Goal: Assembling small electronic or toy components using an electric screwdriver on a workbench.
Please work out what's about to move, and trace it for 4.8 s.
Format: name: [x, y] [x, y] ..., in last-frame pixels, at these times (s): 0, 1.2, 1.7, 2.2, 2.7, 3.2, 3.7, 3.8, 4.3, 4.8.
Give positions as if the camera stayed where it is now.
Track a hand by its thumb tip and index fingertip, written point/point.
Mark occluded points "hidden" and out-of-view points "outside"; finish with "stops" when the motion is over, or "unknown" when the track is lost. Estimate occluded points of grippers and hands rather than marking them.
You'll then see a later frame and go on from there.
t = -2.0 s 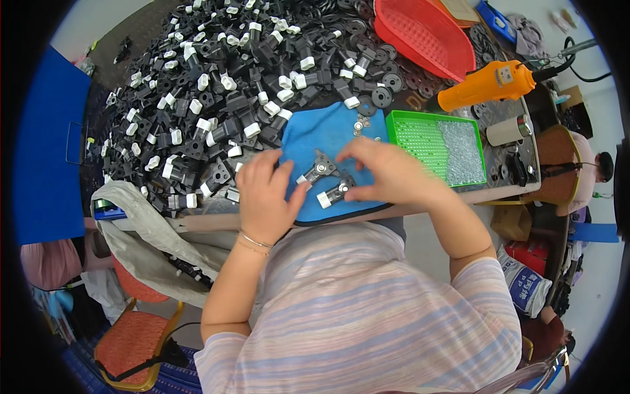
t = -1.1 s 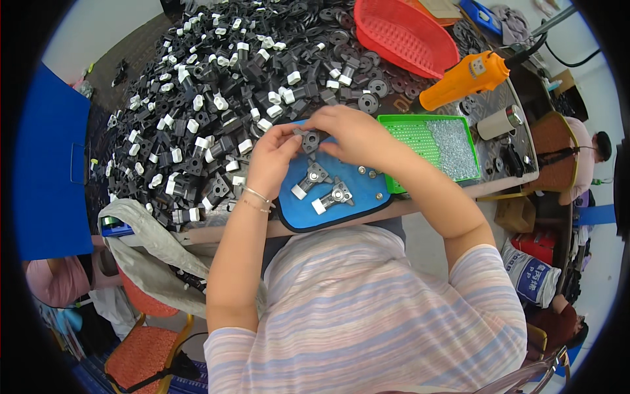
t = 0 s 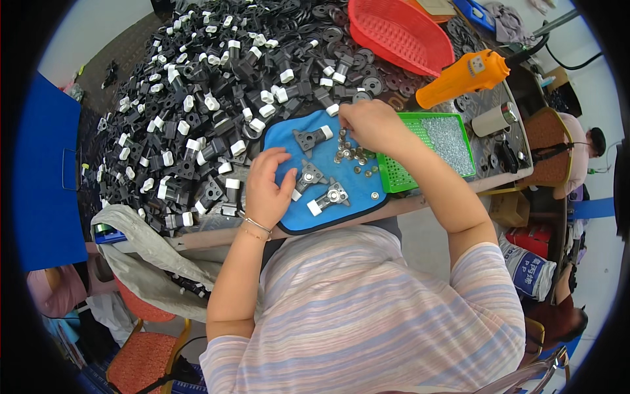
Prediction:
black bracket with white tip: hidden hidden hidden hidden [211, 153] [272, 161] [274, 166] [274, 166] [282, 165] [283, 167]
black plastic disc: [363, 100] [363, 100] [363, 100] [363, 100] [363, 100] [363, 100] [363, 100] [363, 100] [362, 99] [344, 105]
small metal bearing: hidden hidden hidden [344, 146] [341, 156] [284, 156] [274, 161] [275, 161] [285, 164] [285, 164]
left hand: [292, 172]/[287, 159] [294, 171]/[289, 161] [293, 170]/[289, 160] [250, 156]/[241, 141] [219, 149]/[212, 150] [270, 175]/[256, 171] [282, 181]/[267, 173] [282, 182]/[268, 173] [284, 185]/[271, 171] [280, 194]/[263, 175]
right hand: [355, 128]/[349, 122] [314, 139]/[310, 123] [316, 139]/[315, 125] [349, 155]/[347, 140] [344, 160]/[338, 137] [291, 155]/[280, 137] [281, 152]/[267, 135] [281, 155]/[269, 138] [360, 103]/[354, 86] [341, 123]/[345, 96]

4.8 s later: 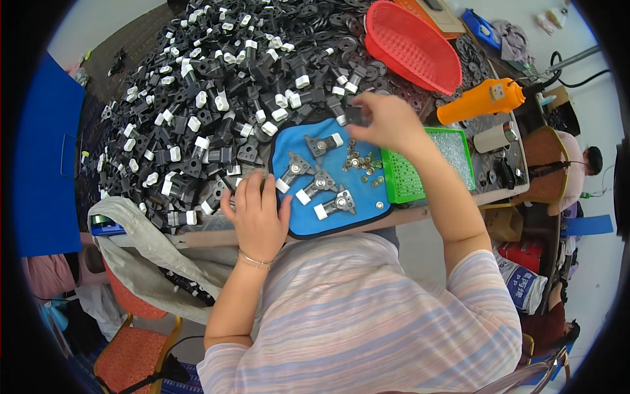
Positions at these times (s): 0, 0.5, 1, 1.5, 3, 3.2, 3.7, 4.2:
black plastic disc: [356, 115] [319, 145] stops
black plastic disc: hidden hidden hidden hidden hidden [379, 99] [362, 97] [300, 159]
right hand: [352, 132]/[357, 106] [329, 160]/[321, 124] [328, 161]/[312, 131] [325, 161]/[311, 136] [388, 102]/[385, 92] [386, 111]/[384, 91] [360, 115]/[366, 83] [305, 179]/[299, 147]

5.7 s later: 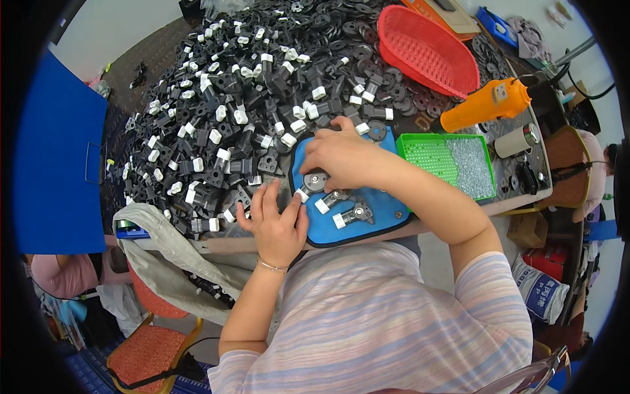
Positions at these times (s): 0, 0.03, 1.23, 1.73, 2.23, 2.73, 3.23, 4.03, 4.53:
black plastic disc: [376, 130] [376, 130] [375, 127] [352, 160] [339, 191] stops
right hand: [334, 187]/[308, 174] [334, 188]/[308, 175] [375, 144]/[375, 121] [370, 167]/[364, 159] [358, 203]/[347, 190] [345, 207]/[342, 178] [357, 188]/[357, 166] [393, 107]/[391, 99] [400, 102]/[402, 88]

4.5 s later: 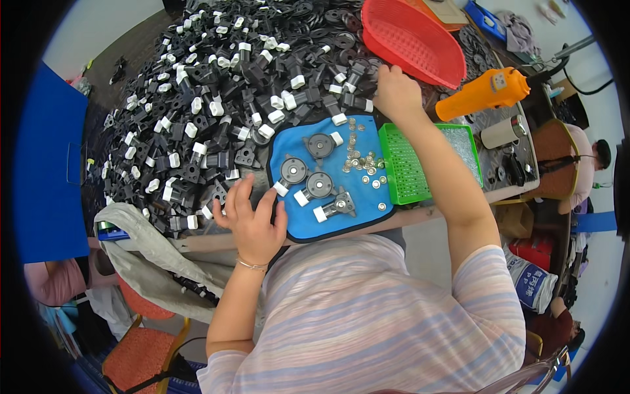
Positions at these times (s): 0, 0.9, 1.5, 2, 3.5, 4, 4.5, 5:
orange electric screwdriver: [482, 94] [482, 94] [482, 94] [482, 94] [482, 94] [482, 94] [482, 94] [491, 130]
black plastic disc: hidden [354, 118] [365, 125] [349, 197] [337, 208] [339, 202] [339, 202] [356, 197]
left hand: [279, 204]/[274, 193] [278, 205]/[272, 193] [277, 205]/[272, 194] [277, 204]/[272, 192] [341, 223]/[330, 200] [338, 221]/[338, 192] [344, 217]/[334, 193] [364, 211]/[346, 191]
right hand: [384, 91]/[386, 77] [364, 111]/[358, 105] [371, 136]/[368, 112] [362, 207]/[350, 178] [375, 218]/[375, 200] [407, 196]/[410, 177] [477, 109]/[514, 90] [480, 121]/[469, 96]

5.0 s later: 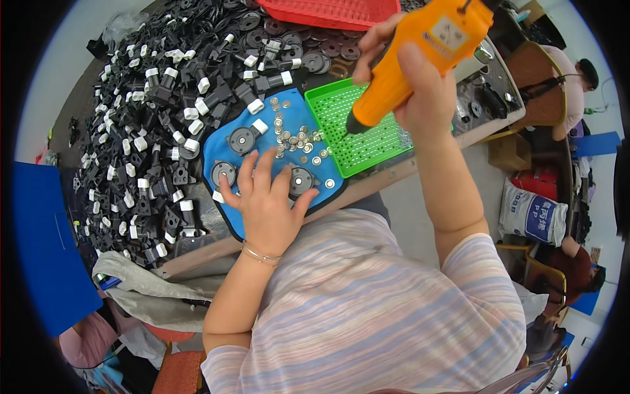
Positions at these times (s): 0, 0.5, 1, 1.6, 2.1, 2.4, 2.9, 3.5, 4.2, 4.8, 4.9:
orange electric screwdriver: [418, 59] [422, 65] [407, 79] [436, 89] [381, 137] [361, 120] [405, 84] [420, 84] [414, 77] [410, 40] [345, 32]
left hand: [314, 193]/[288, 177] [315, 193]/[291, 177] [316, 194]/[291, 176] [314, 192]/[292, 175] [315, 190]/[294, 171] [313, 189]/[293, 171] [312, 191]/[293, 170] [258, 154]/[234, 123] [257, 150]/[238, 125] [257, 151]/[240, 131] [257, 152]/[240, 130]
right hand: [398, 53]/[378, 27] [366, 96]/[377, 49] [354, 91]/[366, 67] [382, 108]/[387, 71] [300, 181]/[309, 147] [296, 179]/[297, 142] [366, 123]/[350, 88] [371, 93]/[379, 69] [365, 87]/[375, 66] [351, 63]/[349, 32] [282, 70]/[283, 38]

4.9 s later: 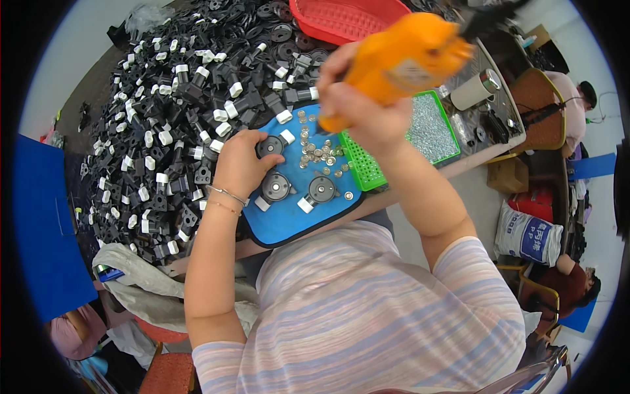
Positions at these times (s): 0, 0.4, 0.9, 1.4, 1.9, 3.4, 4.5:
orange electric screwdriver: [396, 67] [294, 66] [271, 61] [420, 73] [411, 77] [228, 123] [428, 90]
left hand: [278, 160]/[263, 137] [282, 161]/[266, 140] [280, 160]/[267, 139] [276, 159]/[262, 136] [274, 160]/[261, 136] [261, 186]/[247, 166] [283, 200]/[266, 175]
right hand: [333, 89]/[336, 60] [246, 107]/[251, 77] [241, 106]/[235, 75] [380, 77]/[385, 61] [371, 83]/[377, 67] [208, 184]/[190, 149] [386, 96]/[393, 78]

